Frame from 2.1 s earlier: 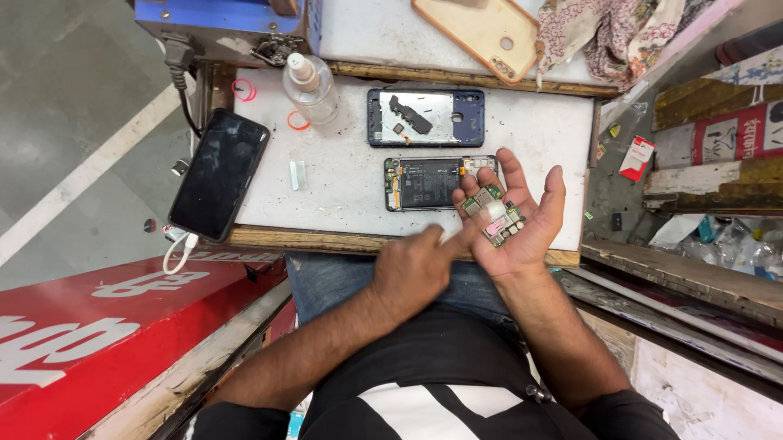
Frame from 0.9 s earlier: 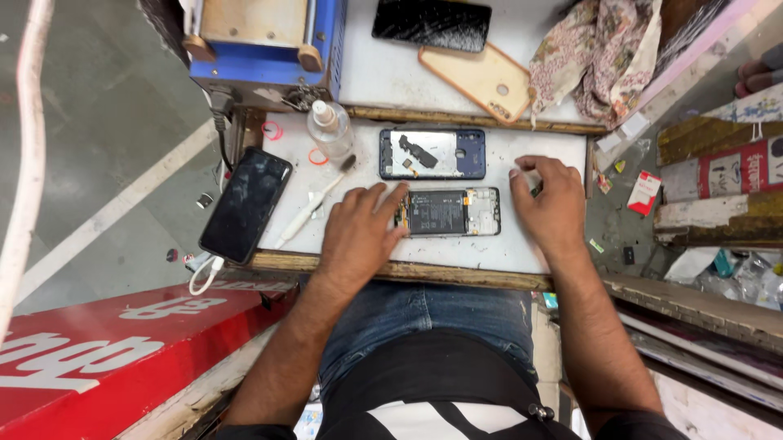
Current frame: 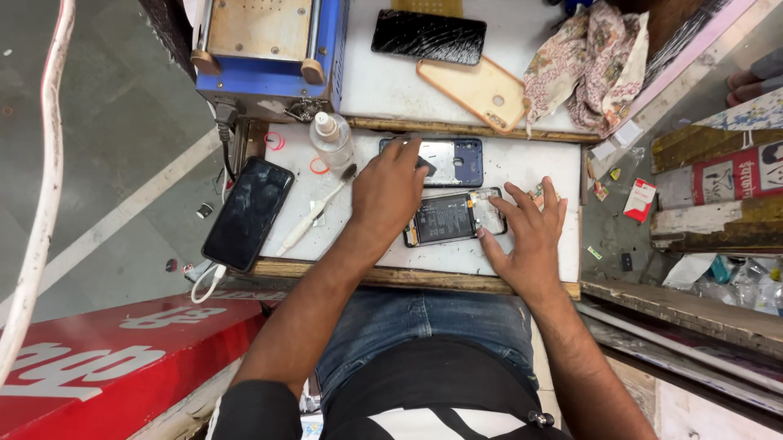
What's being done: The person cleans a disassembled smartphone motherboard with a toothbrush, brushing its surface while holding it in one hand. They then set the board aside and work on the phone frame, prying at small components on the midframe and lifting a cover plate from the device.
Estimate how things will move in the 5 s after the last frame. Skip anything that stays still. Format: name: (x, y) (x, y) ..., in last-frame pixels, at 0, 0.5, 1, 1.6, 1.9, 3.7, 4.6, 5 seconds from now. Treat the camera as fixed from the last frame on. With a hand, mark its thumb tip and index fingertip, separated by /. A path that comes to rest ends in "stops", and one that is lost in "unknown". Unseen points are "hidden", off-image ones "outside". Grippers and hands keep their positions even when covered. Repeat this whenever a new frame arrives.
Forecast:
small black plastic cover plate: (426, 165) (422, 164) (418, 163) (448, 235) (451, 240) (436, 230) (430, 230) (429, 237)
left hand: (425, 172)/(416, 143) (431, 171)/(425, 158) (424, 177)/(423, 156) (448, 257)/(449, 215) (452, 263)/(451, 221) unknown
right hand: (480, 234)/(490, 201) (492, 227)/(491, 213) (497, 226)/(492, 217) (462, 247)/(461, 230) (470, 237)/(460, 233) (445, 241)/(444, 218) (442, 242)/(440, 227) (442, 245)/(445, 240)

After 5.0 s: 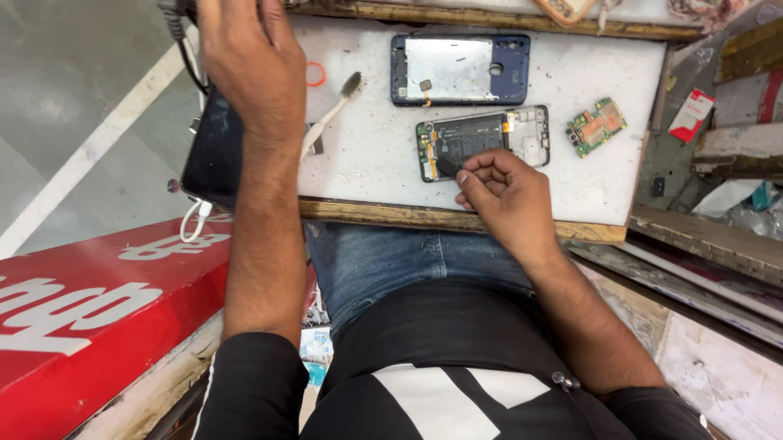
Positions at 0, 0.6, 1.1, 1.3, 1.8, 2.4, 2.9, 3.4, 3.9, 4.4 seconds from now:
small black plastic cover plate: (450, 167) (463, 166) (461, 169) (461, 168) (461, 169) (460, 167) (463, 168) (464, 167) (488, 165) (468, 165)
left hand: outside (365, 161)/(363, 156) (444, 167)/(447, 155) (447, 164)/(450, 153) (447, 167)/(450, 159) (446, 167)/(451, 157) (449, 169)/(453, 160) (450, 169)/(454, 159) (407, 164)/(412, 150) (419, 177)/(425, 168)
right hand: (463, 174)/(467, 167) (478, 178)/(482, 163) (468, 179)/(474, 176) (466, 178)/(473, 176) (464, 179)/(470, 178) (465, 178)/(472, 177) (468, 175)/(473, 177) (471, 173)/(475, 175) (492, 176)/(498, 165) (485, 184)/(475, 160)

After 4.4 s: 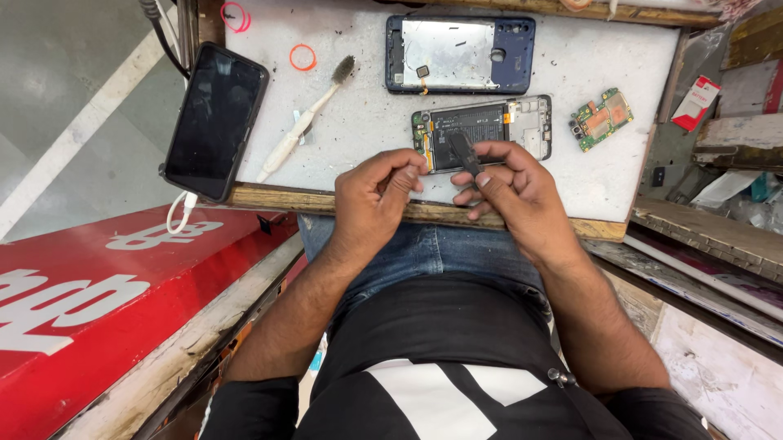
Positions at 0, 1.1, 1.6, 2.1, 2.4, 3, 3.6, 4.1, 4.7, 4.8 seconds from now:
small black plastic cover plate: (466, 155) (475, 174) (476, 175) (477, 173) (468, 171) (474, 170) (475, 176) stops
left hand: (415, 168)/(422, 158) (466, 160)/(471, 143) (468, 159)/(470, 145) (469, 161)/(471, 146) (451, 158)/(462, 139) (451, 159)/(461, 143) (451, 167)/(464, 147) (468, 163)/(479, 140) (462, 174)/(464, 159) (462, 175)/(459, 162)
right hand: (483, 175)/(474, 150) (481, 172)/(465, 154) (476, 175)/(467, 151) (476, 172)/(466, 148) (473, 173)/(462, 152) (477, 173)/(464, 152) (476, 178)/(460, 163) (473, 185)/(457, 175) stops

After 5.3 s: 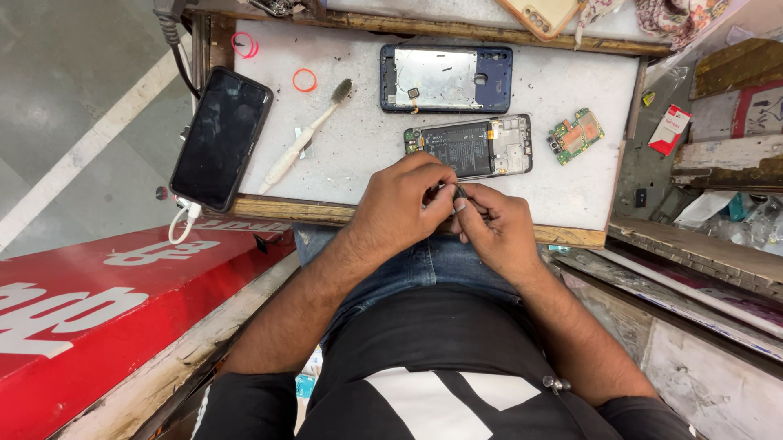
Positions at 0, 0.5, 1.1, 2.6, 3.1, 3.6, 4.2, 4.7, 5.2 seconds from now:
small black plastic cover plate: (459, 196) (458, 193) (461, 176) (476, 177) (460, 177) (456, 177) stops
left hand: (449, 188)/(449, 178) (443, 183)/(447, 172) (395, 171)/(398, 150) (452, 196)/(461, 184) (432, 181)/(434, 167) (442, 178)/(444, 166) (438, 178)/(440, 166) stops
right hand: (458, 201)/(447, 189) (459, 200)/(451, 189) (478, 193)/(474, 157) (481, 184)/(460, 174) (465, 183)/(471, 172) (461, 184)/(468, 173) (459, 184)/(463, 177) stops

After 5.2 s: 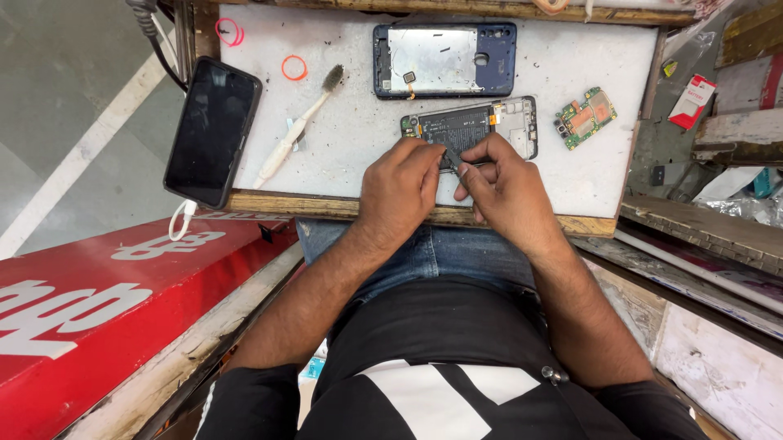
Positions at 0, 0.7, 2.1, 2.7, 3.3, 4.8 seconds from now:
small black plastic cover plate: (454, 160) (454, 160) (454, 160) (471, 158) (454, 186) (478, 170)
left hand: (438, 162)/(442, 149) (440, 161)/(444, 149) (439, 162)/(443, 148) (380, 151)/(380, 143) (423, 145)/(431, 137) (467, 183)/(465, 167)
right hand: (460, 169)/(466, 162) (460, 168)/(466, 162) (461, 168)/(466, 163) (472, 180)/(474, 146) (465, 199)/(451, 178) (494, 150)/(516, 99)

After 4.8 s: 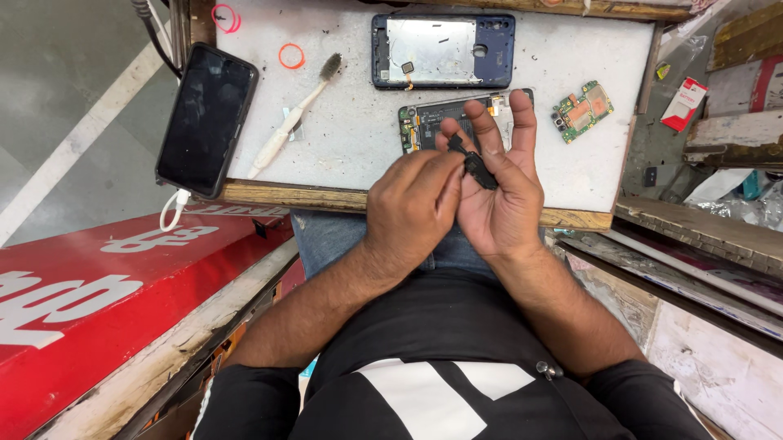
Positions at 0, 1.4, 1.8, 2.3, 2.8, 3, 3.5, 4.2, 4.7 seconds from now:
small black plastic cover plate: (475, 164) (476, 153) (476, 150) (467, 150) (466, 153) (460, 152) (472, 166) stops
left hand: (464, 177)/(462, 160) (463, 148)/(458, 144) (444, 148)/(444, 125) (449, 152)/(449, 136) (444, 148)/(447, 134) (427, 141)/(428, 128) (449, 157)/(449, 142) (454, 163)/(453, 149) (453, 161)/(452, 148)
right hand: (491, 144)/(513, 94) (462, 164)/(469, 137) (476, 157)/(487, 132) (468, 156)/(460, 126) (461, 162)/(458, 125) (458, 165)/(461, 129) (466, 166)/(473, 155) stops

